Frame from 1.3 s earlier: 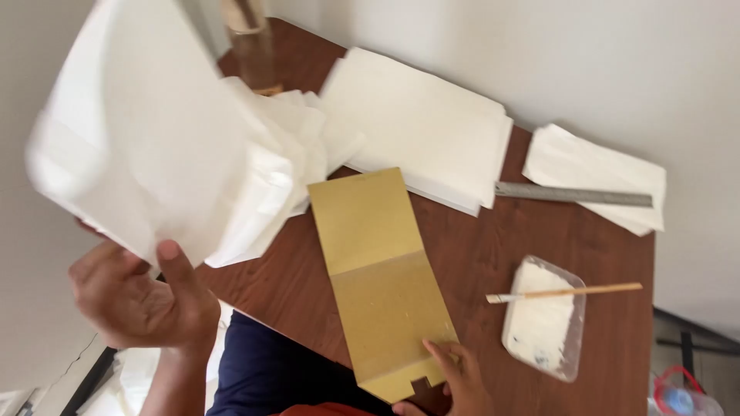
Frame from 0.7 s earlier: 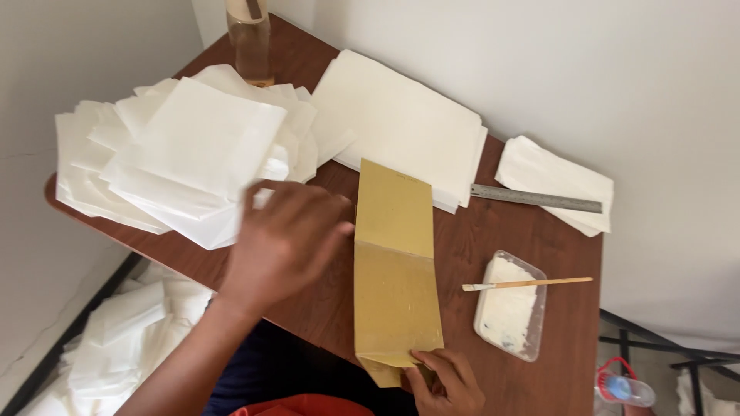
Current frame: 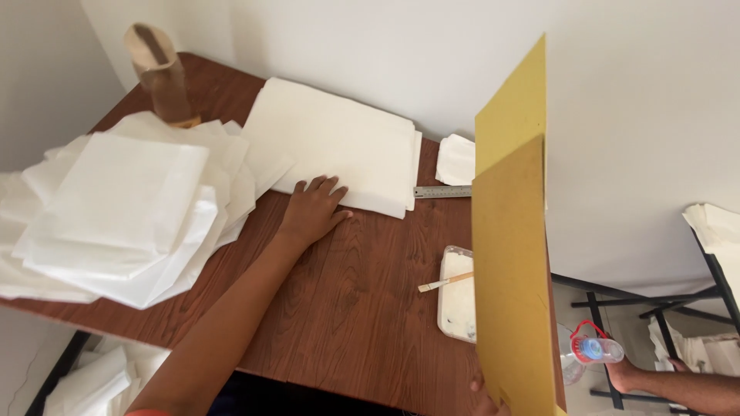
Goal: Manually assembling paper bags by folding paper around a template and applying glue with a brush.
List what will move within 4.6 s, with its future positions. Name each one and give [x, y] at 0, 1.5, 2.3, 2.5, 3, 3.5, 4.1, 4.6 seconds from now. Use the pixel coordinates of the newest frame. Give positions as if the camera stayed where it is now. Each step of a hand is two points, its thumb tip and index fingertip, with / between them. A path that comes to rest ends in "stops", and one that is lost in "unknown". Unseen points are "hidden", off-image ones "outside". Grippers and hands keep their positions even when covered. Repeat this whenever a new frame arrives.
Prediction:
yellow cardboard template: [512, 237] [542, 248] [527, 272] [463, 278] [410, 285] [375, 215] [366, 223] [338, 219]
white paper sheet: [333, 144] [412, 171] [270, 359] [269, 365] [293, 320] [318, 313] [323, 295] [322, 295]
left hand: [347, 210]/[344, 187] [371, 213]/[387, 197] outside/[328, 393] [296, 408]/[301, 366] [325, 361]/[320, 317] [249, 213]/[274, 188] [284, 228]/[288, 215] [311, 276]/[316, 244]
right hand: [510, 348]/[508, 341] [580, 395]/[563, 365] outside outside outside/[407, 396] [373, 328]/[373, 305] [369, 342]/[375, 314] [366, 333]/[369, 306]

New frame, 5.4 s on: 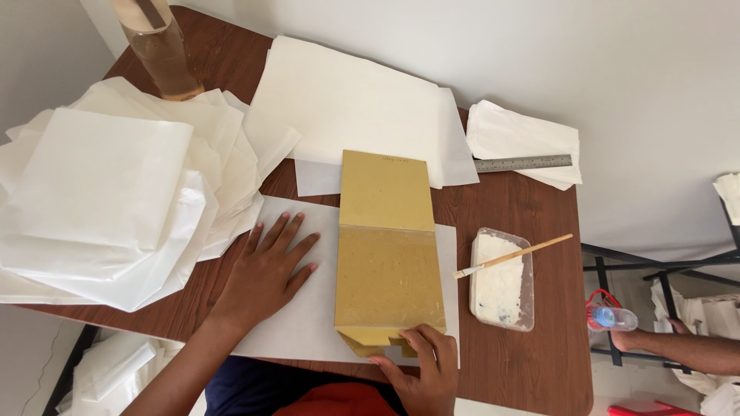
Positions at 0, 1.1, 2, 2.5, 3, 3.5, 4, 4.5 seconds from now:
yellow cardboard template: [388, 248] [380, 240] [383, 232] stops
left hand: [314, 265]/[316, 234] [318, 269]/[320, 228] [323, 285]/[321, 230] stops
right hand: [370, 354]/[403, 331] [380, 336]/[390, 308] [388, 335]/[390, 299] [388, 334]/[388, 298] [391, 333]/[386, 307] [394, 338]/[388, 308] stops

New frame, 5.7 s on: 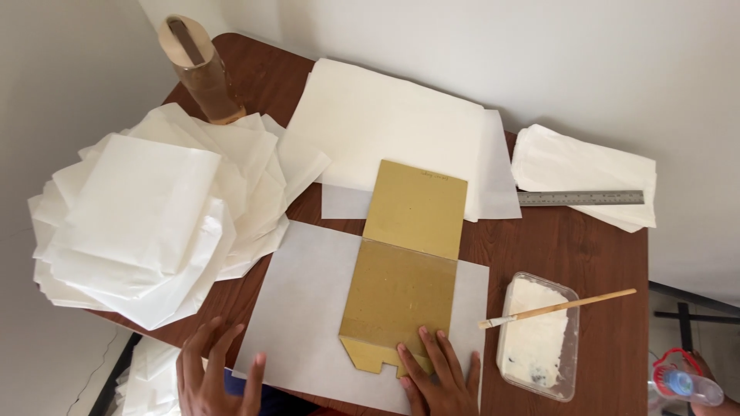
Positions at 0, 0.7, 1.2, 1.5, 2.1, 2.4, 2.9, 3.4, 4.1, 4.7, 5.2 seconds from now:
left hand: [261, 350]/[241, 328] [286, 369]/[285, 350] [292, 389]/[283, 382] [306, 394]/[302, 393] [289, 375]/[274, 377] [279, 331]/[249, 314] [333, 360]/[328, 324] [353, 367]/[338, 306] [353, 367]/[337, 306] [353, 367]/[346, 313] [297, 364]/[248, 332]
right hand: [405, 377]/[401, 346] [404, 379]/[398, 347] [413, 383]/[415, 352] [410, 381]/[412, 347] [406, 377]/[414, 343] [407, 376]/[413, 343] [403, 375]/[410, 338] [406, 375]/[411, 345] [407, 377]/[410, 347] [406, 379]/[414, 344] [417, 375]/[411, 349]

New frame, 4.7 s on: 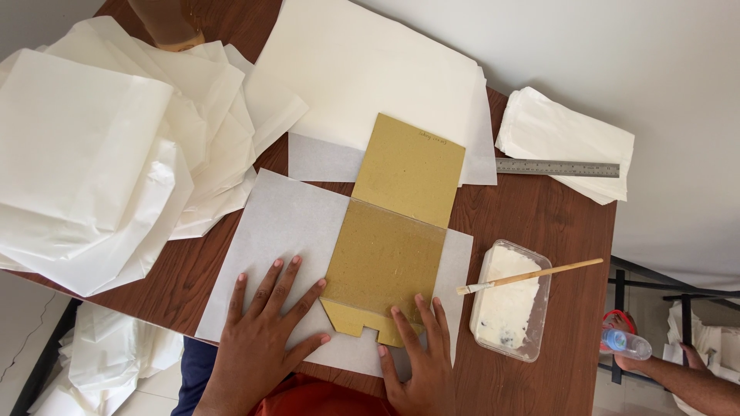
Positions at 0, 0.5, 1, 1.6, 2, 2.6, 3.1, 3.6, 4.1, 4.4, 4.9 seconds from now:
yellow cardboard template: [393, 229] [393, 229] [393, 230] [408, 202] [408, 201] [407, 199] [409, 198] [412, 188] stops
white paper sheet: [312, 268] [312, 275] [316, 277] [380, 299] [380, 300] [382, 300] [381, 298] [377, 297] [375, 296] stops
left hand: [330, 335]/[324, 280] [269, 332]/[212, 299] [274, 349]/[282, 331] [363, 370]/[369, 359] [360, 335]/[375, 283] [366, 338]/[385, 285] [368, 332]/[387, 279] [388, 299]/[416, 245] [385, 297]/[412, 241] [388, 291]/[396, 237] [378, 300]/[403, 235]
right hand: [383, 345]/[393, 312] [394, 341]/[389, 316] [394, 344]/[390, 317] [407, 344]/[400, 317] [415, 358]/[407, 315] [403, 356]/[414, 312] [400, 357]/[414, 311] [397, 352]/[417, 308] [400, 354]/[415, 306] [404, 356]/[412, 309] [412, 347]/[412, 312]

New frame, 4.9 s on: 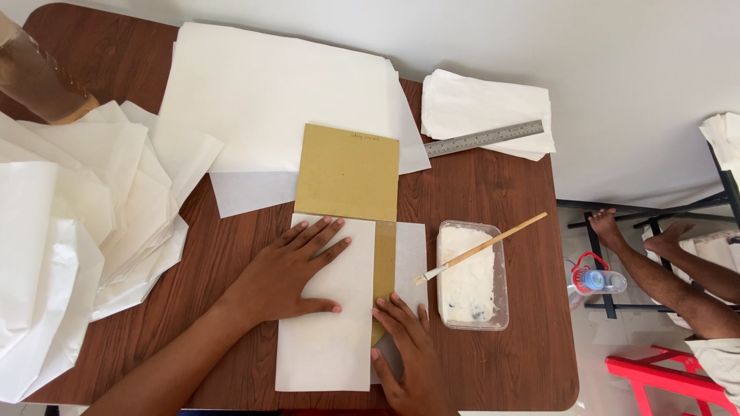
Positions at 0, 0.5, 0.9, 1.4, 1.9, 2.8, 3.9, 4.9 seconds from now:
yellow cardboard template: [348, 188] [346, 188] [319, 190] [342, 190] [338, 181] stops
left hand: [342, 308]/[349, 239] [340, 302]/[350, 243] [340, 309]/[350, 249] [335, 311]/[350, 247] [338, 310]/[350, 251] [348, 287]/[357, 244] [350, 275]/[360, 225] [351, 279]/[372, 227]
right hand: [379, 346]/[373, 311] [365, 362]/[358, 331] [320, 175]/[310, 153] [312, 143]/[310, 127] [308, 200]/[301, 165] outside/[274, 402] [423, 369]/[432, 339] [389, 373]/[376, 369]

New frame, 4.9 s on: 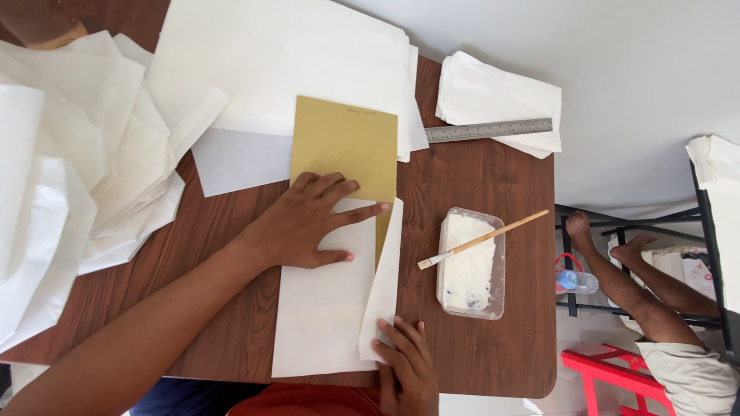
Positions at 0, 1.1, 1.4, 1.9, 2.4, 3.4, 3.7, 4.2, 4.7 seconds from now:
white paper sheet: [335, 289] [325, 288] [324, 289] [325, 288] [325, 288] [316, 286] stops
left hand: [354, 258]/[384, 206] [349, 246]/[378, 208] [354, 241]/[370, 212] [351, 251]/[348, 211] [344, 246]/[356, 211] [345, 227]/[358, 217] [365, 254]/[357, 216] [365, 261]/[371, 208] [348, 252]/[350, 215]
right hand: [385, 354]/[372, 349] [364, 340]/[352, 319] [364, 368]/[347, 339] [375, 320]/[377, 280] [368, 321]/[370, 278] [315, 379]/[337, 289] outside/[321, 360] [373, 389]/[353, 371] [356, 299]/[358, 281]

